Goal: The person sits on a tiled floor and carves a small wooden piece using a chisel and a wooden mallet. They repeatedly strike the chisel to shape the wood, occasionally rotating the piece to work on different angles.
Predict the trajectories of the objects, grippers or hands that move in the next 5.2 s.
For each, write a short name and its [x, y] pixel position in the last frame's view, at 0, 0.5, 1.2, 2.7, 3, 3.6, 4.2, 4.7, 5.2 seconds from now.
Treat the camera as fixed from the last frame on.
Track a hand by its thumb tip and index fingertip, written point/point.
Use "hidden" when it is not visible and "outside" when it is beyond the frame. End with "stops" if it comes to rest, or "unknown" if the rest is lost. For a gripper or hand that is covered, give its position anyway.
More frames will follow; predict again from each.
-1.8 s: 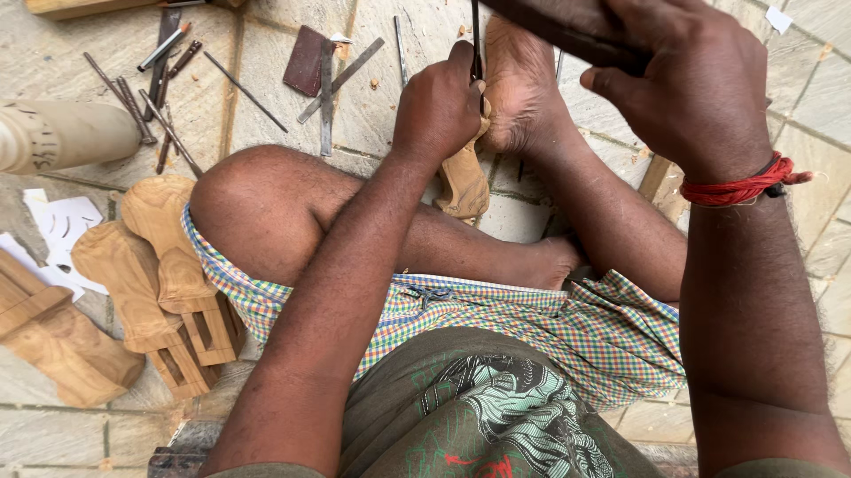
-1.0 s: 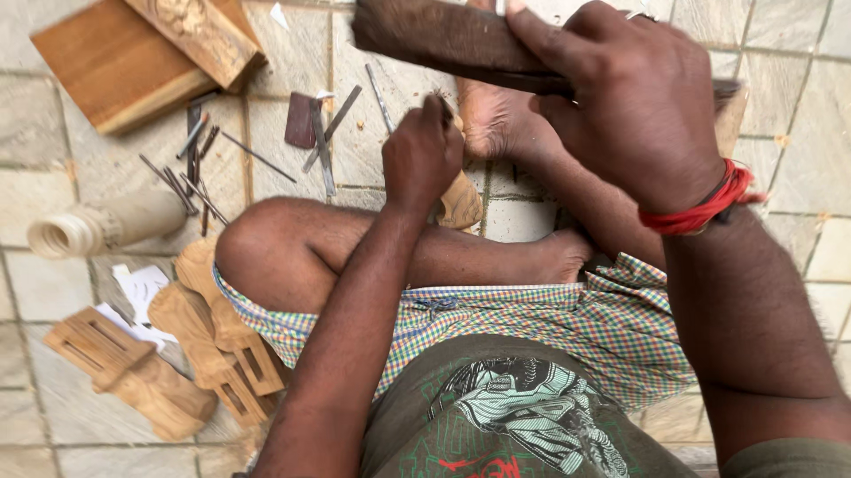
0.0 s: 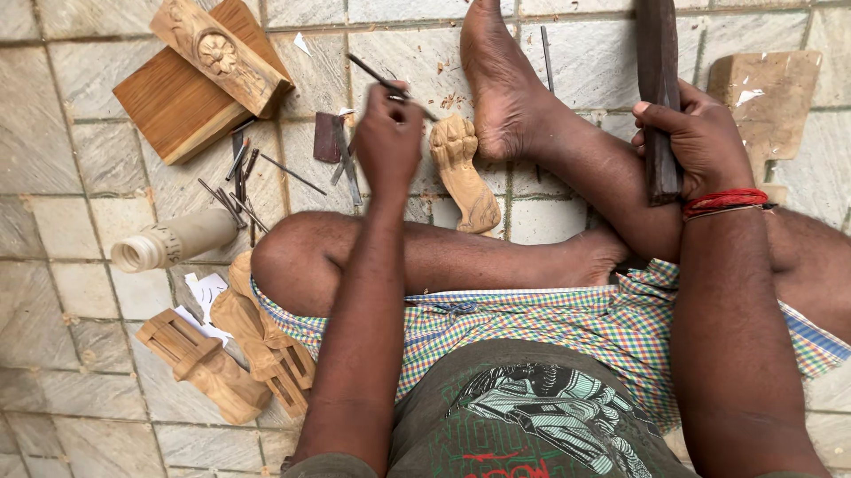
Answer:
dark wooden mallet: [658, 86] [643, 86] [649, 87] [538, 102] [499, 103] [539, 89] [501, 90] [534, 96] [506, 97]
thin dark metal chisel: [392, 88] [385, 137] [357, 133] stops
slim steel gouge chisel: [389, 111] [389, 111] [389, 111] [452, 98] [459, 101] [457, 98] [453, 102] [443, 93] [448, 95]
left hand: [407, 106]/[398, 92] [392, 157]/[379, 152] [347, 134]/[348, 145] [453, 124]/[446, 107] [449, 126]/[450, 108] [451, 124]/[446, 109] [452, 131]/[444, 111] [444, 123]/[437, 107] [438, 129]/[439, 107]
right hand: [636, 108]/[642, 95] [626, 101]/[630, 85] [633, 107]/[636, 97] [526, 128]/[536, 41] [509, 142]/[500, 60] [516, 113]/[531, 40] [507, 139]/[520, 56] [548, 154]/[563, 71] [515, 141]/[527, 59]

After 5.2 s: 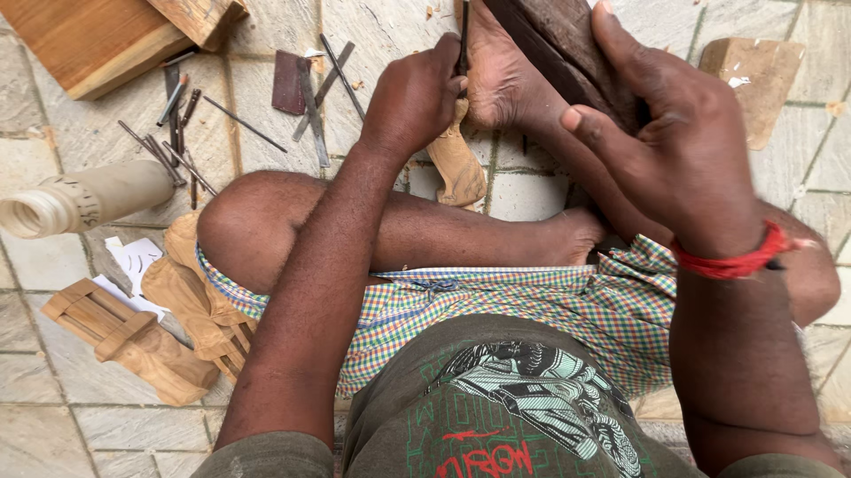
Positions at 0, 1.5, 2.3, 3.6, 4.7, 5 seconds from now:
dark wooden mallet: [565, 56] [455, 215] [449, 222] [458, 182] [460, 201] [494, 168]
slim steel gouge chisel: [464, 40] [450, 146] [446, 143] hidden [442, 134] [435, 108]
left hand: [448, 81]/[452, 54] [449, 131]/[457, 116] [449, 127]/[456, 117] [456, 125]/[456, 112] [452, 112]/[463, 108] [462, 108]/[456, 101]
right hand: [566, 115]/[603, 7] [518, 250]/[527, 197] [512, 244]/[527, 194] [526, 223]/[521, 168] [524, 243]/[523, 180] [527, 217]/[546, 157]

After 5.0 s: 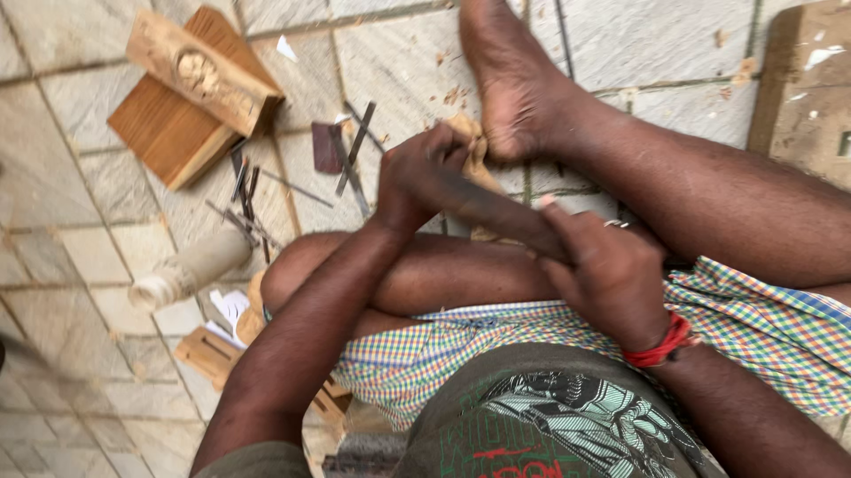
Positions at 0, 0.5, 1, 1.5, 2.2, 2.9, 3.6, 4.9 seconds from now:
dark wooden mallet: [499, 212] [672, 126] [644, 150] [568, 164] [670, 116] [716, 119] outside outside
slim steel gouge chisel: [433, 160] [417, 120] [427, 114] [451, 112] [383, 85] [349, 87] [341, 95] [341, 95]
left hand: [465, 150]/[459, 144] [450, 121]/[442, 118] [455, 113]/[445, 112] [468, 120]/[459, 111] [388, 102]/[380, 80] [373, 116]/[361, 111] [398, 130]/[393, 132] [492, 217]/[514, 193]
right hand: [543, 257]/[549, 197] [627, 199]/[655, 166] [609, 212]/[641, 163] [569, 226]/[607, 169] [655, 164]/[667, 159] [718, 118]/[696, 107] [679, 14]/outside [536, 222]/[562, 217]

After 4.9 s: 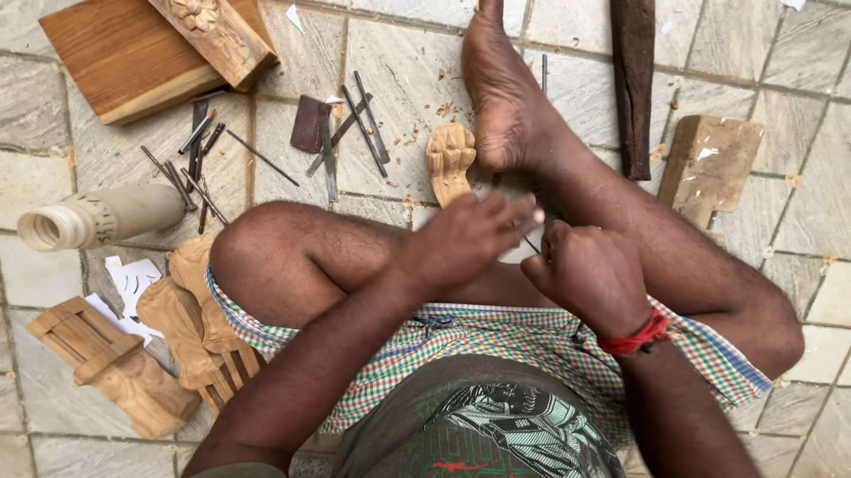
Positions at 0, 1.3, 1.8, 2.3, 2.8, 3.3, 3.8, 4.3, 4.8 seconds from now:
dark wooden mallet: [634, 80] [524, 73] [558, 82] [542, 86] [558, 99] [542, 95] [533, 96] [556, 104] [534, 97]
dark flat-tipped chisel: [529, 242] [466, 104] [466, 103] [468, 103] [457, 94] [465, 94] [465, 103] [458, 101] [465, 102]
left hand: [504, 240]/[528, 222] [470, 110]/[458, 104] [472, 115]/[458, 109] [475, 116]/[461, 108] [468, 112]/[462, 107] [471, 117]/[460, 106] [468, 123]/[458, 111] stops
right hand: [536, 253]/[556, 252] [556, 124]/[559, 65] [546, 123]/[564, 81] [555, 139]/[560, 64] [566, 155]/[583, 68] [553, 151]/[562, 73] [561, 160]/[564, 82] [567, 161]/[582, 75] [562, 163]/[567, 83]

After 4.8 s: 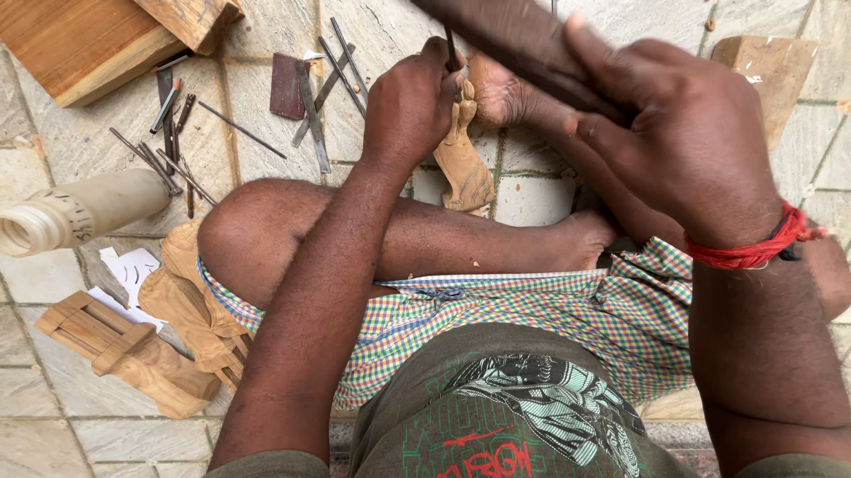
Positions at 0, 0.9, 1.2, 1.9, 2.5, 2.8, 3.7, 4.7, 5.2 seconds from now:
dark wooden mallet: [532, 46] [536, 48] [521, 49] [552, 56] [502, 48] [543, 47] [686, 21] outside outside
carved wooden paw-shaped leg: [461, 154] [461, 154] [461, 154] [461, 154] [461, 154] [461, 154] [461, 154] [461, 154] [473, 120]
dark flat-tipped chisel: [452, 53] [431, 43] [431, 45] [422, 46] [414, 64] [406, 61] [430, 102] [518, 191] [720, 108]
left hand: [454, 79]/[445, 66] [441, 70]/[428, 63] [438, 70]/[429, 60] [432, 75]/[421, 66] [427, 86]/[416, 77] [423, 65]/[416, 53] [439, 94]/[435, 95] [535, 191]/[526, 181] [493, 154]/[431, 104]
right hand: [569, 128]/[574, 24] [554, 114]/[566, 16] [554, 105]/[559, 22] [571, 121]/[585, 25] [554, 123]/[544, 27] [564, 120]/[569, 13] [670, 90]/[723, 19] [559, 211]/[550, 184] [674, 137]/[666, 124]

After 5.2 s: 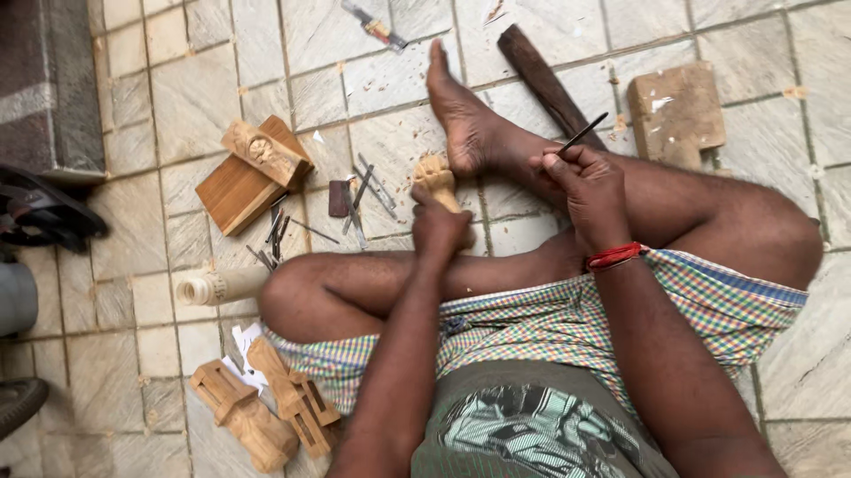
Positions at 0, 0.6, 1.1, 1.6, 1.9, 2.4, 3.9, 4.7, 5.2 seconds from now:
carved wooden paw-shaped leg: [439, 189] [434, 191] [440, 183] [438, 188] [430, 209] [430, 209] [415, 191] stops
dark flat-tipped chisel: [574, 138] [595, 141] [581, 141] [518, 180] [495, 202] [499, 201] hidden [433, 157] [431, 177]
left hand: [468, 212]/[417, 187] [426, 210]/[415, 177] [455, 218]/[424, 184] [445, 224]/[421, 212] [353, 196]/[355, 195] [363, 189]/[357, 194] [423, 230]/[419, 223] [428, 240]/[420, 235] [429, 236]/[423, 232]
right hand: [552, 162]/[548, 157] [569, 156]/[567, 148] [561, 157]/[556, 146] [521, 206]/[523, 192] [498, 222]/[503, 218] [499, 216]/[509, 218] [410, 180]/[405, 176] [423, 172]/[426, 171] [416, 175]/[415, 175]

